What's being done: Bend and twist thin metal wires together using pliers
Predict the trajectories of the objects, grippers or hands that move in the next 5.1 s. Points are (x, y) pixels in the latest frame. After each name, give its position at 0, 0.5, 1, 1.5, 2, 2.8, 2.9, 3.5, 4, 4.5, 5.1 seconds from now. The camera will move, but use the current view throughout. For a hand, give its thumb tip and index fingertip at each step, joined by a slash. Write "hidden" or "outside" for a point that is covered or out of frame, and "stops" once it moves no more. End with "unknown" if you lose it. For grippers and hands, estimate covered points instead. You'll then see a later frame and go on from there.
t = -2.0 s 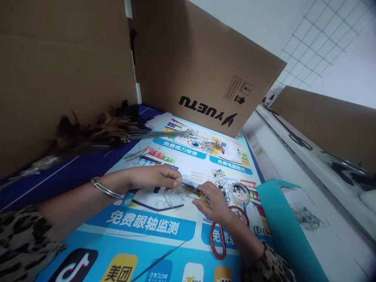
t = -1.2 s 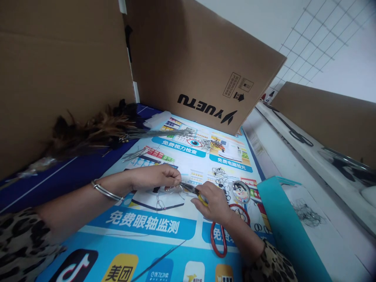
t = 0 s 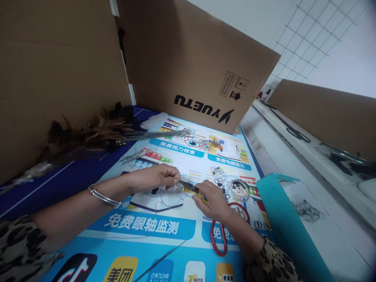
yellow-handled needle-nose pliers: (198, 192) (197, 192) (198, 191) (199, 191) (199, 191) (199, 190) (199, 189) (200, 189) (199, 191) (199, 191) (204, 186)
thin bent silver wire: (170, 192) (170, 192) (172, 189) (173, 189) (172, 189) (172, 190) (173, 190) (173, 190) (173, 190) (173, 191) (178, 185)
left hand: (182, 181)/(175, 187) (183, 183)/(175, 188) (183, 182)/(176, 186) (183, 181)/(178, 184) (182, 181)/(178, 184) (181, 180)/(177, 183) stops
right hand: (194, 197)/(194, 188) (194, 198)/(194, 189) (194, 197)/(195, 188) (195, 196)/(196, 189) (195, 196)/(196, 187) (196, 195)/(196, 188) (196, 194)/(196, 186) (196, 196)/(197, 185) (196, 196)/(196, 188) (196, 195)/(196, 190) (200, 189)/(200, 182)

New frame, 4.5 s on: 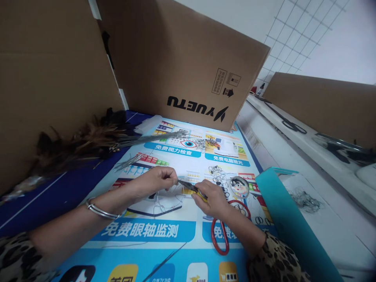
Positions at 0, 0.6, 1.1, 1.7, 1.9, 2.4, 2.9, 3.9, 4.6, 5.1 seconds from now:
thin bent silver wire: (169, 193) (174, 188) (175, 181) (174, 188) (174, 189) (175, 190) (174, 190) (174, 190) (174, 190) (175, 180)
left hand: (178, 183)/(174, 186) (178, 179)/(175, 183) (177, 174)/(175, 178) (176, 177)/(175, 181) (176, 179)/(175, 182) (177, 179)/(175, 183) (176, 180)/(175, 184) (177, 180)/(176, 183) (178, 180)/(176, 184) (175, 173)/(173, 178)
right hand: (194, 195)/(194, 190) (197, 190)/(198, 182) (197, 191)/(198, 181) (193, 194)/(197, 184) (192, 194)/(196, 184) (192, 195)/(197, 188) (193, 196)/(197, 190) (191, 196)/(197, 190) (191, 196)/(197, 190) (195, 192)/(197, 182)

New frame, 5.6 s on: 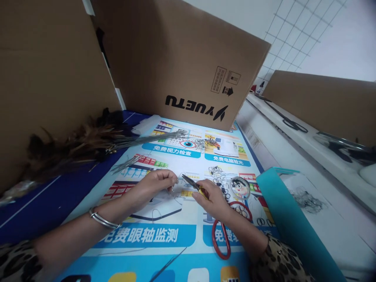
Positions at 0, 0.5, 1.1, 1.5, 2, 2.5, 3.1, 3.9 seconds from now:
right hand: (194, 193)/(194, 186) (194, 193)/(194, 190) (195, 193)/(195, 194) (196, 191)/(196, 196) (195, 191)/(195, 195) (196, 190)/(194, 193) (196, 192)/(194, 190) (196, 192)/(194, 188)

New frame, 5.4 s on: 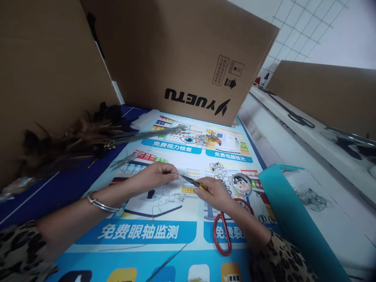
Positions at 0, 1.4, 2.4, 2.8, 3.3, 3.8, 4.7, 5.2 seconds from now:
thin bent silver wire: (172, 192) (174, 191) (177, 191) (178, 191) (177, 190) (178, 191) (180, 196) (182, 200)
left hand: (180, 177)/(178, 181) (182, 175)/(177, 181) (179, 172)/(176, 177) (179, 172)/(177, 176) (178, 170)/(177, 175) (180, 172)/(176, 180) (182, 181)/(180, 187) (184, 186)/(184, 192)
right hand: (196, 190)/(198, 190) (189, 193)/(194, 177) (187, 199)/(192, 182) (188, 198)/(194, 183) (189, 198)/(194, 182) (193, 192)/(198, 180) (194, 191)/(195, 182) (192, 192)/(192, 185)

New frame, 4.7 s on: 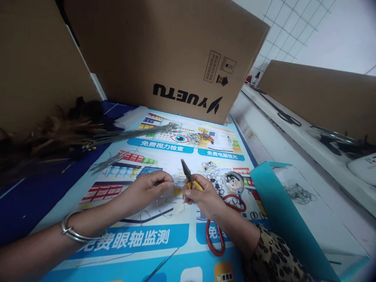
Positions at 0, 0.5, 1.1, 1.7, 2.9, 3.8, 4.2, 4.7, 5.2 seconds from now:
thin bent silver wire: (170, 199) (173, 203) (174, 205) (173, 206) (174, 205) (176, 198) (177, 199) (177, 203) (176, 203)
left hand: (172, 183)/(170, 189) (174, 188)/(175, 194) (175, 189)/(174, 195) (176, 190)/(175, 197) (175, 189)/(174, 195) (172, 184)/(170, 190) (170, 188)/(170, 192) stops

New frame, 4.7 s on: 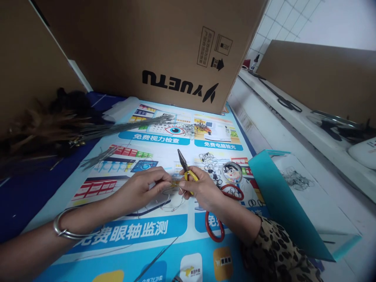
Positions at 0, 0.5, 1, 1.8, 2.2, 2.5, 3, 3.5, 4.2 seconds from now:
thin bent silver wire: (174, 195) (172, 195) (171, 190) (171, 183) (168, 184) (168, 183) (170, 182) stops
left hand: (169, 182)/(169, 186) (168, 181)/(168, 186) (166, 175)/(165, 180) (164, 170)/(161, 173) (164, 170)/(162, 175) (164, 172)/(162, 175) (163, 171)/(162, 174) (163, 172)/(163, 176) (164, 173)/(164, 177)
right hand: (178, 184)/(182, 174) (179, 185)/(181, 174) (183, 183)/(185, 172) (180, 184)/(184, 173) (179, 183)/(183, 174) (181, 181)/(185, 173) (183, 181)/(187, 171) (182, 182)/(190, 169) (182, 181)/(188, 172)

